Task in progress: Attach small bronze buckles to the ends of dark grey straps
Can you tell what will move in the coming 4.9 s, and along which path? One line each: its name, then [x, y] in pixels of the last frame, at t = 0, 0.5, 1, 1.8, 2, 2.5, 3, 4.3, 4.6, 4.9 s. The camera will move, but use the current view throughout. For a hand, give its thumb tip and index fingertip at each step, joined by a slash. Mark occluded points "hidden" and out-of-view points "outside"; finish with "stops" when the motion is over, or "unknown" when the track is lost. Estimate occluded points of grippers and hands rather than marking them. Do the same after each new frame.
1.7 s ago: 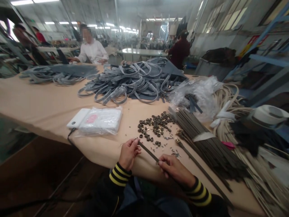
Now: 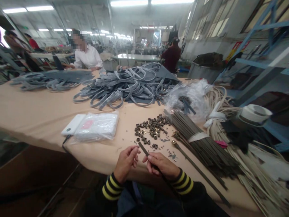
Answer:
dark grey strap: [155, 165] [155, 171] [158, 173] [163, 176] [162, 175] [148, 157] [147, 153] [148, 166] [150, 158] [152, 155]
left hand: [140, 151]/[142, 153] [144, 153]/[141, 157] [145, 158]/[147, 156] [139, 151]/[140, 156] [143, 155]/[142, 153] [144, 156]/[146, 158] [146, 154]/[146, 157] [148, 173]/[146, 173] [148, 163]/[147, 168] [145, 155]/[144, 161]
right hand: [148, 155]/[145, 161] [145, 162]/[146, 161] [146, 160]/[147, 160] [148, 160]/[149, 161] [148, 158]/[149, 160] [147, 158]/[147, 160] [148, 157]/[148, 159] [150, 172]/[150, 179] [154, 167]/[152, 171] [153, 166]/[152, 174]

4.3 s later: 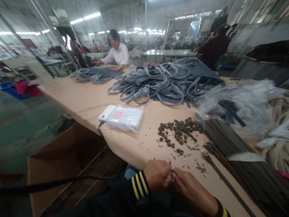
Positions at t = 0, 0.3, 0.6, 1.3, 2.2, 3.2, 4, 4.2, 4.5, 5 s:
dark grey strap: [171, 167] [174, 160] [178, 158] [190, 186] [173, 165] [173, 163] [178, 160] [199, 178] [204, 187] [183, 157]
left hand: [169, 174]/[167, 173] [170, 164]/[169, 168] [169, 155]/[168, 160] [172, 151]/[170, 159] [169, 155]/[168, 156] [168, 153]/[166, 153] [173, 152]/[173, 157] [181, 152]/[182, 152] [182, 150]/[184, 152] [180, 150]/[177, 149]
right hand: [173, 173]/[172, 181] [177, 170]/[173, 173] [178, 170]/[175, 177] [175, 163]/[170, 165] [175, 166]/[173, 170] [174, 168]/[171, 161] [181, 162]/[182, 168] [191, 160]/[191, 167] [192, 160]/[191, 164] [184, 159]/[185, 165]

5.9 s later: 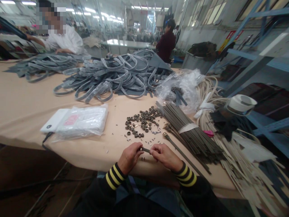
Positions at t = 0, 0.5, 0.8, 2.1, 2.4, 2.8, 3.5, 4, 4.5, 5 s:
dark grey strap: [147, 151] [147, 150] [148, 150] [150, 144] [151, 143] [156, 168] [155, 171] [155, 171] [158, 173] [162, 174]
small dark keeper loop: [142, 149] [144, 147] hidden hidden hidden [149, 143] [148, 145] [149, 144] [148, 147] [151, 148]
left hand: [142, 151]/[143, 148] [145, 150]/[146, 146] [148, 146]/[145, 148] [137, 125]/[136, 124] [136, 120]/[137, 121] [143, 142]/[140, 146] [141, 148]/[141, 148] [140, 148]/[139, 147] [144, 152]/[144, 153] [143, 152]/[144, 157]
right hand: [151, 151]/[153, 157] [147, 151]/[148, 156] [147, 149]/[148, 152] unknown

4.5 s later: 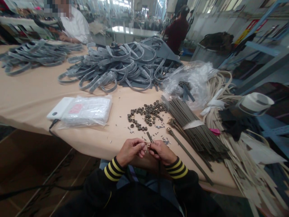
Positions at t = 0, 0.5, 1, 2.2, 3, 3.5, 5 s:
dark grey strap: [159, 166] [163, 166] [163, 165] [152, 148] [151, 157] [146, 154] [149, 152]
small bronze buckle: [148, 145] [146, 146] [151, 148] [146, 152] [148, 155] [150, 157] [146, 152]
left hand: [147, 144]/[147, 146] [146, 144]/[146, 149] [153, 149]/[151, 153] [146, 149]/[143, 154] [144, 151]/[142, 154] [149, 155]/[149, 159] [145, 152]/[143, 151]
right hand: [147, 143]/[148, 151] [148, 144]/[151, 150] [150, 146]/[150, 150] [146, 153]/[151, 160] [152, 159]/[154, 164] [150, 157]/[148, 154] [147, 153]/[145, 153]

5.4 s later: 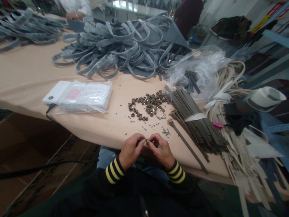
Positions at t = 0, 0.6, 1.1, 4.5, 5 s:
dark grey strap: [150, 142] [147, 148] [147, 148] hidden hidden
left hand: [144, 141]/[147, 141] [147, 148]/[146, 147] [146, 146]/[145, 148] unknown

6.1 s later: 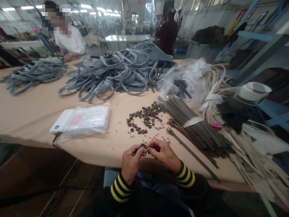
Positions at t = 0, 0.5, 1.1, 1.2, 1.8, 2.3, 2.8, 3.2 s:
dark grey strap: [145, 146] [142, 145] [148, 150] [149, 151] [149, 158] [148, 162] [147, 159] [145, 156]
small bronze buckle: [147, 149] [146, 148] [148, 147] [149, 146] [149, 155] [148, 157] stops
left hand: [144, 147]/[146, 148] [141, 145]/[141, 145] [145, 153]/[149, 148] [145, 153]/[150, 148] [147, 157]/[151, 155] [145, 161]/[147, 161] [147, 158]/[143, 157] [146, 156]/[142, 154]
right hand: [149, 149]/[146, 149] [147, 148]/[145, 149] [149, 147]/[150, 147] [148, 147]/[148, 145] [150, 153]/[148, 153] [150, 157]/[146, 157] [149, 157]/[145, 157] [146, 156]/[145, 157]

